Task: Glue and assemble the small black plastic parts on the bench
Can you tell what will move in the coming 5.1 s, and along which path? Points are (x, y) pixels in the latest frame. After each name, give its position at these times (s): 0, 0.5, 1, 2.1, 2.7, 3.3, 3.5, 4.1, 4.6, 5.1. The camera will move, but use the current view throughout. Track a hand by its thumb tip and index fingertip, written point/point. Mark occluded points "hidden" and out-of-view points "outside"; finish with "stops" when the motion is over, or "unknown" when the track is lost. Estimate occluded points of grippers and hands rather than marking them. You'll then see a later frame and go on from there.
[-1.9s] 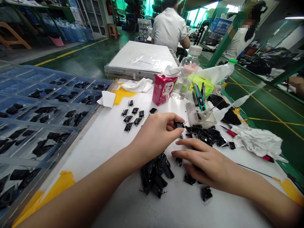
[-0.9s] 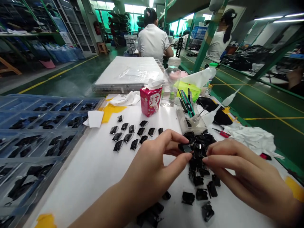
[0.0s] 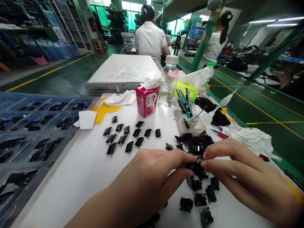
black plastic shell part: (191, 166) (193, 167) (197, 170) (200, 169) (194, 169) (200, 185) (200, 185) (194, 168) (198, 170) (202, 174)
left hand: (188, 173)/(196, 165) (191, 173)/(202, 166) (194, 174)/(203, 171) (197, 173)/(200, 175) (200, 163)/(199, 170) (208, 183)/(204, 188) (203, 183)/(204, 187) (200, 167)/(198, 175) (204, 176)/(205, 174) (202, 177)/(207, 183)
right hand: (215, 165)/(202, 169) (216, 166)/(203, 171) (213, 167)/(203, 170) (204, 173)/(195, 174) (203, 178)/(197, 169) (217, 191)/(200, 193) (214, 193)/(199, 193) (204, 181)/(197, 179) (203, 170)/(193, 169) (203, 174)/(194, 174)

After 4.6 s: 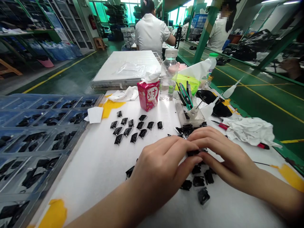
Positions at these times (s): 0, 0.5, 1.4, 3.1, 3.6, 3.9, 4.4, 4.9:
black plastic shell part: (193, 153) (196, 155) (193, 149) (192, 150) (190, 148) (172, 135) (130, 111) (136, 111)
thin black rod: (260, 163) (260, 163) (214, 152) (242, 126) hidden hidden hidden (239, 153)
left hand: (197, 157)/(199, 155) (196, 157)/(199, 161) (200, 155)/(195, 149) (197, 156)/(193, 152) (190, 148)/(190, 151) (171, 136)/(171, 140) (129, 113)/(129, 109) (153, 153)/(153, 151)
right hand: (199, 153)/(189, 152) (198, 156)/(189, 156) (216, 152)/(217, 157) (236, 129)/(234, 128) unknown

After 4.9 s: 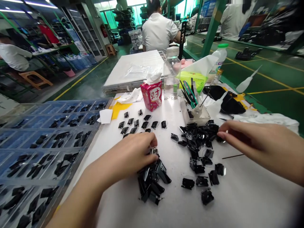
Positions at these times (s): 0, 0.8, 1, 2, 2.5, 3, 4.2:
black plastic shell part: (153, 151) (156, 146) (152, 138) (162, 134) (184, 143) (198, 157) (200, 159)
white glue squeeze bottle: (215, 108) (225, 106) (224, 111) (260, 111) (259, 133) (260, 151) (253, 151)
left hand: (155, 152)/(155, 150) (160, 146)/(158, 148) (160, 140)/(158, 140) (166, 135)/(166, 125) (192, 145)/(191, 141) (205, 164)/(202, 156) (206, 165)/(204, 158)

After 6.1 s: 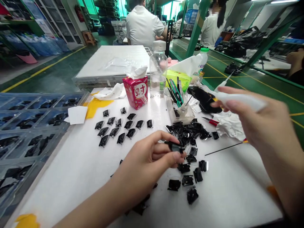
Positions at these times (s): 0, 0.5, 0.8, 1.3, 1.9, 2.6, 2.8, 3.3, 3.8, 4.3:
black plastic shell part: (175, 148) (158, 129) (155, 127) (155, 127) (152, 124) stops
small black plastic insert: (174, 185) (174, 185) (174, 185) (174, 185) (174, 185) (174, 185) (174, 185) (174, 185) (173, 187) (163, 184)
white glue squeeze bottle: (242, 102) (199, 107) stops
thin applicator stick: (189, 101) (189, 101) (194, 101) (189, 125) (181, 162) (199, 134) (218, 102) (190, 103) stops
left hand: (183, 152)/(178, 147) (167, 130)/(161, 126) (164, 130)/(159, 126) (162, 130)/(159, 127) (160, 127)/(157, 124) stops
right hand: (223, 105)/(217, 98) (195, 112)/(198, 103) (197, 105)/(195, 97) unknown

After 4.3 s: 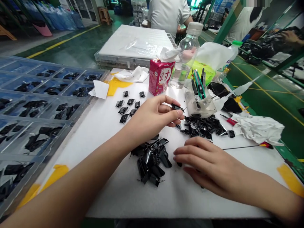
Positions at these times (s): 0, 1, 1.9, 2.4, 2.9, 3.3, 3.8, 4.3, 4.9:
black plastic shell part: (177, 108) (191, 111) (209, 136) (212, 143) (216, 146) (218, 147) (218, 146) (214, 142) (216, 140)
small black plastic insert: (180, 163) (191, 152) (220, 146) (218, 143) hidden hidden hidden hidden hidden
left hand: (184, 111)/(181, 108) (200, 117)/(196, 110) (208, 143)/(212, 135) (206, 148)/(216, 141) (209, 147)/(218, 143) (212, 150)/(219, 147) (216, 150)/(226, 150) (212, 144)/(222, 143) (216, 141)/(219, 144)
right hand: (186, 167)/(175, 161) (206, 157)/(197, 159) (234, 150)/(222, 149) (230, 145)/(220, 149) (235, 148)/(219, 148) (235, 150)/(220, 150) (233, 147)/(221, 147) (214, 145)/(205, 141) (215, 150)/(213, 145)

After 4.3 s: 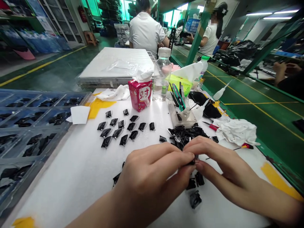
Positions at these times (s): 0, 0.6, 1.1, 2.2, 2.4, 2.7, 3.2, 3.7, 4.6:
black plastic shell part: (192, 162) (193, 161) (193, 176) (194, 174) (189, 156) (191, 159) (193, 162) (175, 142) (190, 162)
thin black rod: (237, 149) (237, 149) (237, 149) (237, 149) (237, 149) (237, 149) (237, 149) (218, 155) (210, 165)
left hand: (190, 166)/(197, 165) (193, 163)/(196, 166) (194, 166)/(199, 183) (200, 169)/(199, 176) (194, 160)/(194, 163) (190, 164)/(196, 162) (191, 169)/(192, 168) (179, 135)/(178, 139) (197, 171)/(197, 178)
right hand: (195, 164)/(185, 162) (195, 171)/(191, 167) (199, 178)/(189, 176) (202, 179)/(194, 175) (197, 174)/(193, 158) (195, 164)/(191, 163) (196, 164)/(190, 169) (217, 156)/(217, 156) (201, 163)/(197, 164)

